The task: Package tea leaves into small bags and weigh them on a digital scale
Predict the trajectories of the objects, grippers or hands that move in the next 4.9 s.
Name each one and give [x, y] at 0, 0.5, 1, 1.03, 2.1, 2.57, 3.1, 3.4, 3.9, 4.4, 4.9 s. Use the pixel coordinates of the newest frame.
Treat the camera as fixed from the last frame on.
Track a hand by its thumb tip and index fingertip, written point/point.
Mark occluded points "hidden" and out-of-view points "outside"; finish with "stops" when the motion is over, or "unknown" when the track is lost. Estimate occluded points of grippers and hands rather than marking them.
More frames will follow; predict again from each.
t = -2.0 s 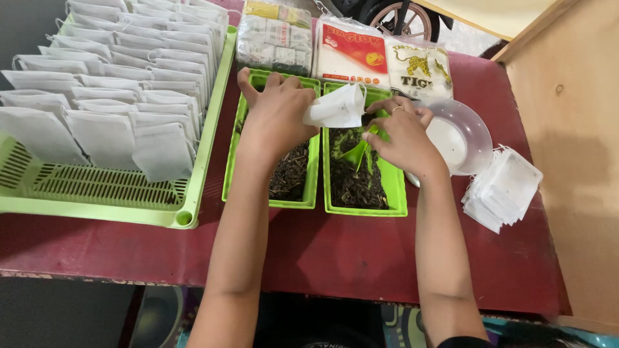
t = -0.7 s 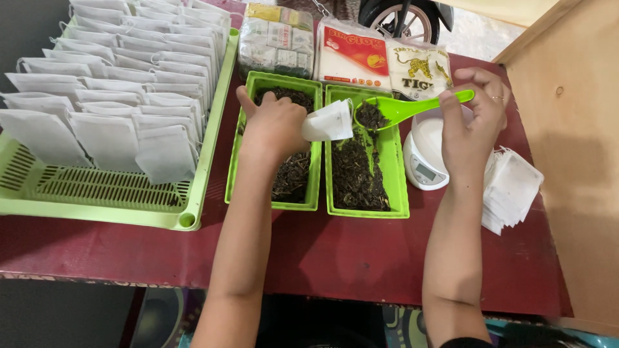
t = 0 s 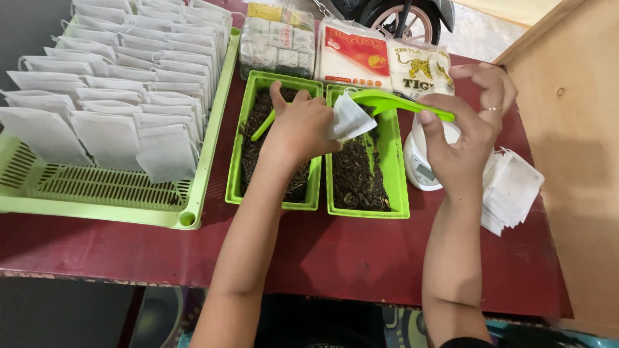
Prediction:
white drawstring tea bag: [349, 119] [352, 97] [344, 88] [344, 88] [379, 99] [374, 116] [384, 94] [382, 87] [389, 83] [377, 101] [377, 93]
green plastic spoon: [397, 102] [419, 74] [372, 138] [369, 140] [369, 160] stops
left hand: [342, 149]/[320, 145] [354, 130]/[335, 123] [334, 117]/[320, 105] [334, 117]/[320, 104] [359, 118]/[355, 91] [359, 115]/[355, 113] [366, 130]/[354, 120] [363, 136]/[354, 113] [360, 130]/[352, 126] [361, 136]/[344, 127] [353, 128]/[346, 118]
right hand: [425, 107]/[418, 101] [458, 107]/[453, 88] [384, 119]/[390, 130] [382, 121]/[389, 133] [408, 103]/[415, 106] [399, 107]/[402, 109] [403, 113]/[392, 92] [379, 126]/[379, 108] [381, 121]/[379, 111] [365, 134]/[360, 121] [378, 129]/[373, 112]

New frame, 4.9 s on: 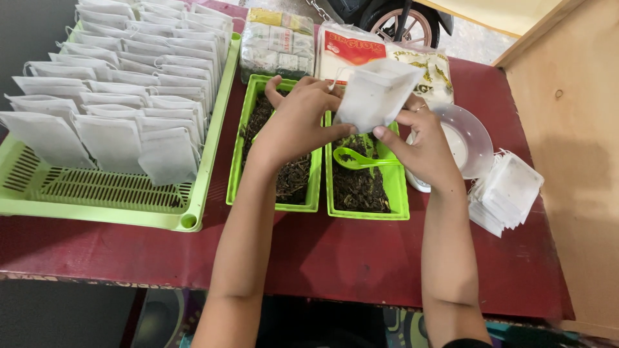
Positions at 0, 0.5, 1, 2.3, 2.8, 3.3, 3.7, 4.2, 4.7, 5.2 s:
white drawstring tea bag: [375, 96] [373, 109] [371, 127] [371, 130] [364, 129] [364, 121] [375, 120] [370, 114] [354, 97] [354, 98]
green plastic spoon: [367, 161] [367, 161] [367, 161] [367, 161] [367, 161] [367, 161] [367, 161] [367, 161] [367, 161] [366, 142]
left hand: [351, 130]/[345, 121] [356, 137]/[349, 126] [368, 132]/[361, 114] [355, 125]/[355, 112] [356, 115]/[354, 113] [371, 143]/[370, 97] [353, 164]/[355, 119] [347, 149]/[348, 118] [332, 125]/[320, 109] [333, 125]/[322, 108]
right hand: [376, 131]/[371, 115] [379, 122]/[374, 105] [374, 125]/[383, 118] [377, 127]/[389, 121] [380, 125]/[394, 119] [382, 117]/[386, 112] [404, 122]/[409, 111] [404, 117]/[406, 102] [389, 164]/[386, 158] [380, 132]/[378, 131]

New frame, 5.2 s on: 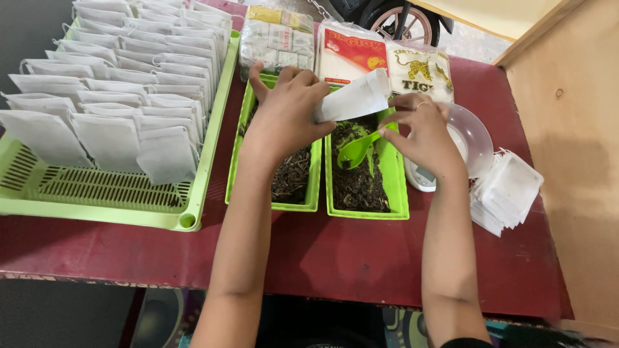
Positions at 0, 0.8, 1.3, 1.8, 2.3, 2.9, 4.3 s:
white drawstring tea bag: [354, 98] [356, 101] [341, 112] [342, 121] [344, 118] [327, 111] [343, 120]
green plastic spoon: [366, 142] [363, 153] [389, 136] [412, 103] [403, 96] [378, 122] [413, 102]
left hand: [333, 125]/[322, 107] [334, 127]/[325, 104] [319, 133]/[308, 117] [324, 150]/[311, 136] [336, 153]/[327, 138] [313, 140]/[301, 125] [328, 152]/[318, 136]
right hand: [380, 131]/[378, 131] [375, 146]/[374, 142] [413, 123]/[411, 120] [449, 94]/[444, 96] [440, 117]/[436, 106] [396, 117]/[393, 114] [451, 94]/[449, 94]

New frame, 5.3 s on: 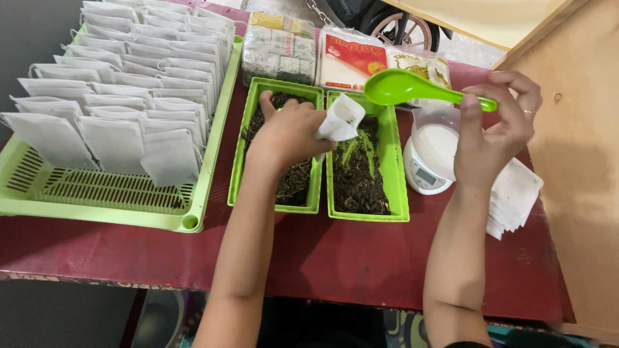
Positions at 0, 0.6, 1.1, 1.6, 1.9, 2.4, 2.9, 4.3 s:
white drawstring tea bag: [340, 119] [340, 110] [357, 112] [371, 123] [368, 107] [375, 91] [377, 96] [373, 129]
green plastic spoon: [427, 90] [367, 154] stops
left hand: [333, 145]/[322, 138] [324, 131]/[315, 114] [345, 142]/[333, 118] [357, 161]/[352, 122] [361, 142]/[358, 105] [352, 134]/[345, 129] [361, 137]/[351, 120] [372, 137]/[366, 115]
right hand: [470, 91]/[464, 92] [389, 144]/[392, 142] [367, 122]/[369, 119] [399, 110]/[399, 109] [378, 132]/[373, 110] [365, 132]/[364, 112] [364, 134]/[365, 118] [374, 123]/[381, 121]

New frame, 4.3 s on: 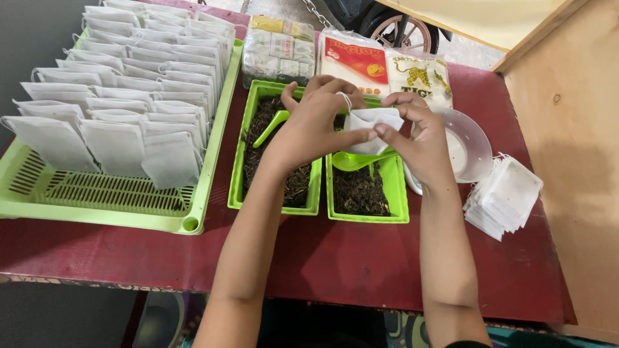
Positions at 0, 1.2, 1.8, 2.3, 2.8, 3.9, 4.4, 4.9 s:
white drawstring tea bag: [371, 130] [366, 137] [358, 137] [350, 152] [349, 149] [367, 141] [354, 123] [348, 120]
left hand: [371, 138]/[364, 117] [364, 130]/[367, 121] [359, 124]/[366, 110] [363, 130]/[353, 128] [358, 135]/[355, 130] [369, 177]/[368, 118] [331, 150]/[326, 132] [324, 143]/[317, 127]
right hand: [373, 125]/[380, 122] [372, 127]/[377, 122] [375, 122]/[379, 119] [362, 135]/[367, 134] [362, 137]/[365, 133] [392, 125]/[394, 118] [387, 127]/[389, 105] [380, 167]/[384, 163]

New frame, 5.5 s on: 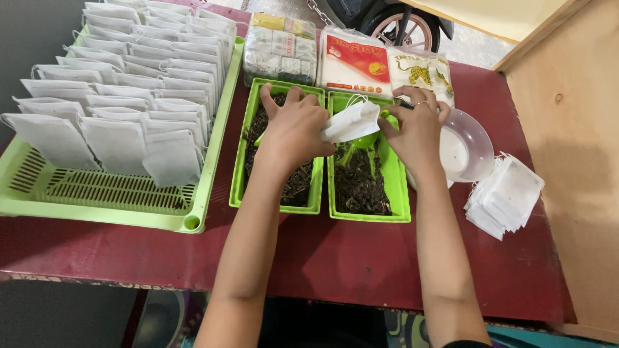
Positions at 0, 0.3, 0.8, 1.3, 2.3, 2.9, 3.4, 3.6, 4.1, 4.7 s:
white drawstring tea bag: [352, 123] [351, 124] [352, 126] [338, 135] [356, 121] [354, 118] [361, 113] [366, 119] [382, 92] [383, 106]
green plastic spoon: [370, 135] [371, 144] [375, 140] [420, 114] [437, 98] [372, 154] [372, 170] stops
left hand: [328, 144]/[322, 127] [328, 144]/[322, 126] [328, 146]/[320, 131] [307, 152]/[304, 142] [347, 152]/[323, 139] [340, 144]/[326, 128] [348, 137]/[333, 125] [354, 143]/[338, 131] [364, 138]/[358, 119] [369, 144]/[362, 120]
right hand: [378, 121]/[387, 117] [373, 137]/[378, 134] [382, 126]/[387, 126] [443, 97]/[447, 103] [470, 109]/[466, 100] [376, 138]/[385, 136] [379, 146]/[383, 134] [362, 139]/[366, 120] [385, 119]/[382, 109] [386, 120]/[385, 111]

